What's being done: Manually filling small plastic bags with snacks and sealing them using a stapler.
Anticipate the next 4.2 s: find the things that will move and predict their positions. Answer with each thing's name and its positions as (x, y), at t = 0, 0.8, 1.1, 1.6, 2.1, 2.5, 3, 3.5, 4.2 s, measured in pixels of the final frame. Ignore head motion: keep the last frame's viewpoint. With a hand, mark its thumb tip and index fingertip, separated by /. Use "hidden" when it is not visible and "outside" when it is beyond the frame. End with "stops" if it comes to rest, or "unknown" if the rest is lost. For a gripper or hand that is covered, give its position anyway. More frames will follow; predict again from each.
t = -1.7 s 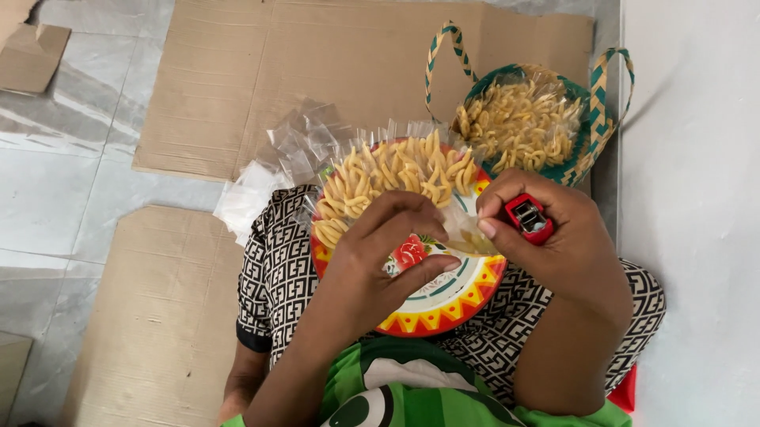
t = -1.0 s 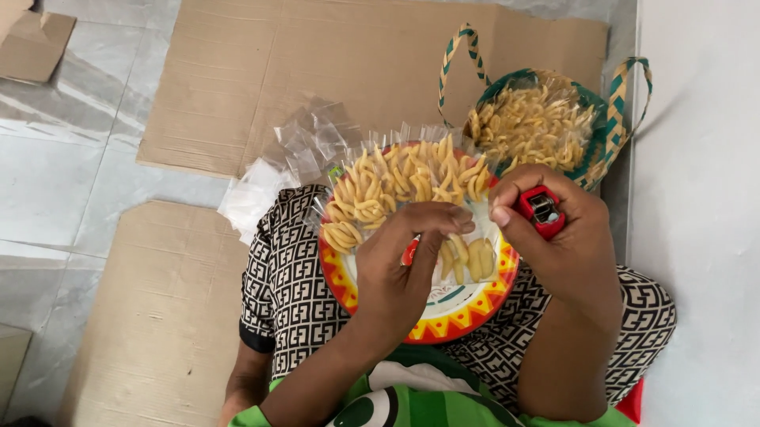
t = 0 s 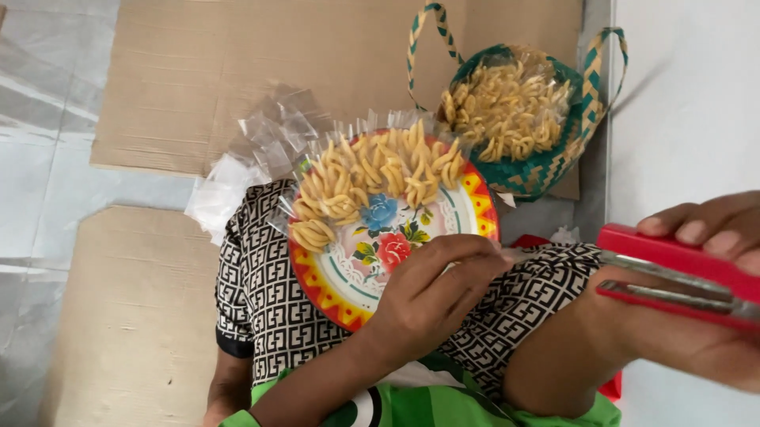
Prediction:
red stapler: (686, 279) (644, 309) (648, 308) (634, 299) (563, 286) (551, 265) (559, 254) (582, 231) (611, 231)
small clear bag of snacks: (489, 261) (506, 279) (509, 280) (485, 284) (465, 285) (465, 275) (471, 259) (491, 252) (499, 249)
left hand: (491, 274)/(501, 260) (508, 310)/(519, 289) (512, 311)/(522, 294) (510, 300)/(502, 288) (506, 297)/(498, 246) (496, 278)/(490, 238) (496, 278)/(491, 234) (478, 259)/(479, 249) (480, 258)/(481, 244)
right hand: outside/(731, 256) (738, 398)/(674, 282) (759, 401)/(679, 283) (749, 411)/(652, 271) (638, 356)/(553, 268) (612, 302)/(542, 251) (637, 258)/(565, 231) (683, 238)/(606, 207) (739, 292)/(637, 196)

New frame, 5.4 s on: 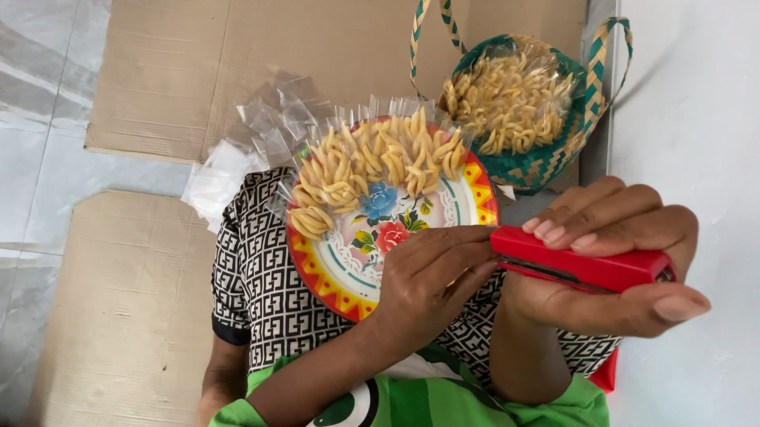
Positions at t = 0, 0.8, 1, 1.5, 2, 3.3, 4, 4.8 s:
red stapler: (579, 261) (570, 255) (578, 241) (625, 228) (519, 205) (553, 145) (501, 141) (508, 140)
small clear bag of snacks: (477, 268) (474, 263) (478, 252) (478, 236) (453, 220) (522, 142) (480, 134) (487, 134)
left hand: (494, 263)/(492, 248) (500, 271)/(500, 231) (501, 269)/(503, 216) (482, 253)/(494, 220) (454, 239)/(462, 209) (229, 195)/(212, 181) (238, 194)/(224, 177) (239, 192)/(225, 174)
right hand: (683, 318)/(598, 238) (677, 276)/(580, 238) (684, 253)/(594, 220) (745, 292)/(662, 193) (474, 219)/(477, 198) (535, 146)/(538, 144) (493, 143)/(493, 143) (495, 148)/(501, 140)

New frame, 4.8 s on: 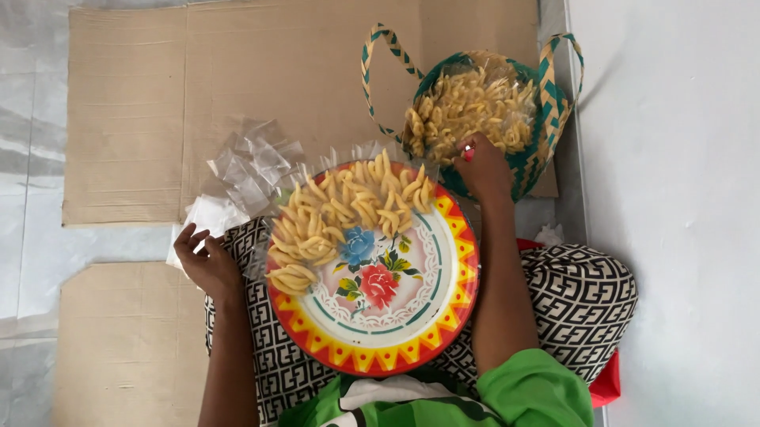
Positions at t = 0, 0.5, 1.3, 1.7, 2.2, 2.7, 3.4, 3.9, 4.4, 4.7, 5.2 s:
red stapler: (468, 151) (504, 157) (407, 216) (431, 251) (481, 252) (480, 248) (479, 238) (481, 243) (489, 245) (515, 239) (633, 303)
small clear bag of snacks: (446, 147) (450, 167) hidden hidden hidden hidden hidden hidden hidden hidden hidden
small clear bag of snacks: (394, 218) (394, 218) (383, 233) (375, 244) (387, 255) (401, 263) (404, 280) (405, 282) (411, 282) (402, 274) (438, 304)
left hand: (207, 241)/(190, 226) (204, 244)/(186, 229) (171, 271)/(145, 261) (330, 274)/(302, 220) (405, 278)/(401, 237) (395, 261)/(399, 237) (384, 262)/(405, 256) (409, 282)/(424, 268) (412, 291)/(416, 271) (402, 285)/(406, 263) (443, 318)/(456, 306)
right hand: (457, 160)/(461, 151) (481, 153)/(480, 145) (389, 221)/(398, 217) (400, 246)/(403, 236) (427, 261)/(427, 221) (438, 247)/(441, 242) (437, 236)/(444, 228) (436, 244)/(443, 233) (443, 244)/(453, 238) (502, 206)/(499, 208) outside/(685, 285)

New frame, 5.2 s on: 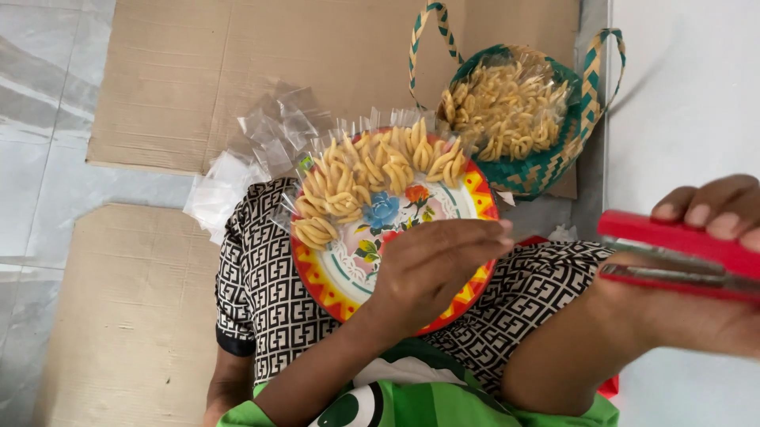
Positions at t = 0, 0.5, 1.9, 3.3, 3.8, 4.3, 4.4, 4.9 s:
red stapler: (682, 256) (651, 287) (568, 262) (537, 246) (553, 234) (578, 225) (577, 223) (600, 230)
small clear bag of snacks: (489, 241) (497, 263) (476, 260) (467, 253) (467, 248) (483, 243) (483, 243) (485, 237)
left hand: (490, 258)/(508, 244) (510, 288)/(526, 272) (501, 271)/(493, 224) (489, 257)/(482, 224) (491, 262)/(489, 216) (478, 248)/(486, 233) stops
right hand: outside/(738, 241) (759, 395)/(670, 276) (684, 303)/(572, 250) (622, 255)/(543, 232) (661, 236)/(574, 220) (698, 223)/(605, 205) (688, 224)/(605, 201) (724, 272)/(624, 201)

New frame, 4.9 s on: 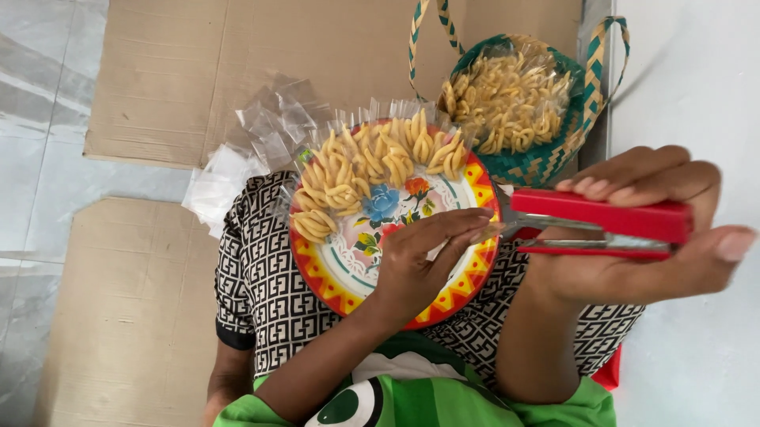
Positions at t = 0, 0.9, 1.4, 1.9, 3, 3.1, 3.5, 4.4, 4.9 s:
red stapler: (600, 223) (548, 238) (529, 244) (531, 229) (610, 210) (600, 200) (532, 195) (609, 142) (536, 144)
small clear bag of snacks: (484, 231) (474, 249) (460, 250) (461, 242) (471, 218) (465, 209) (454, 200) (566, 132) (516, 143)
left hand: (475, 236)/(484, 223) (481, 249)/(483, 237) (486, 260)/(483, 215) (488, 258)/(483, 208) (467, 233)/(472, 205) (459, 225)/(460, 196) (445, 220)/(449, 191) (190, 210)/(173, 195) (210, 207)/(199, 195)
right hand: (726, 264)/(624, 193) (654, 270)/(571, 222) (608, 250)/(535, 231) (611, 231)/(540, 214) (680, 180)/(652, 174) (606, 162)/(603, 156) (487, 202)/(492, 185) (582, 133)/(590, 127) (526, 149)/(529, 150)

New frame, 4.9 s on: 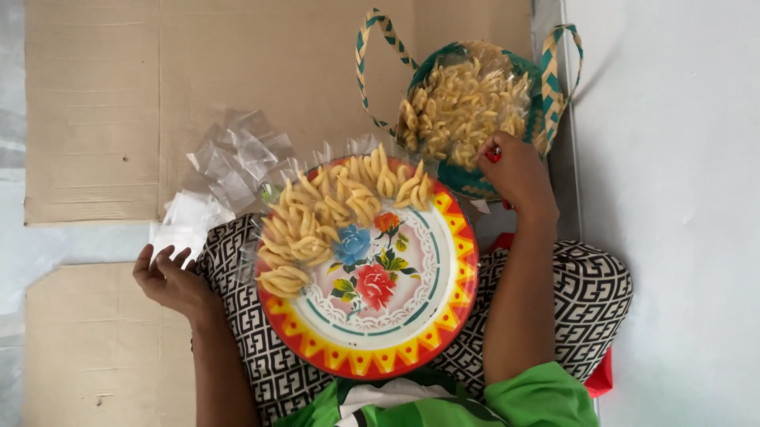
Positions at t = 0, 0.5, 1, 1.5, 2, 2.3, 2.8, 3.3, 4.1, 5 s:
red stapler: (493, 154) (494, 151) (499, 155) (516, 166) (451, 191) (451, 203) (447, 252) (462, 236) (587, 188) (498, 298)
small clear bag of snacks: (412, 187) (412, 187) (412, 187) (412, 187) (403, 200) (392, 205) (373, 260) (394, 267) (393, 279) (429, 297)
left hand: (163, 259)/(150, 247) (169, 256)/(158, 242) (163, 251)/(152, 243) (160, 255)/(147, 246) (168, 260)/(155, 251) (132, 265)/(106, 258) (409, 269)/(391, 210) (397, 256)/(405, 233) (400, 270)/(405, 254) (438, 297)/(434, 283)
right hand: (483, 160)/(487, 160) (485, 162)/(489, 160) (492, 157)/(493, 156) (490, 156)/(489, 152) (427, 193)/(421, 175) (421, 202)/(417, 195) (400, 248)/(395, 240) (412, 250)/(415, 216) (660, 163)/(629, 155) (618, 339)/(513, 272)

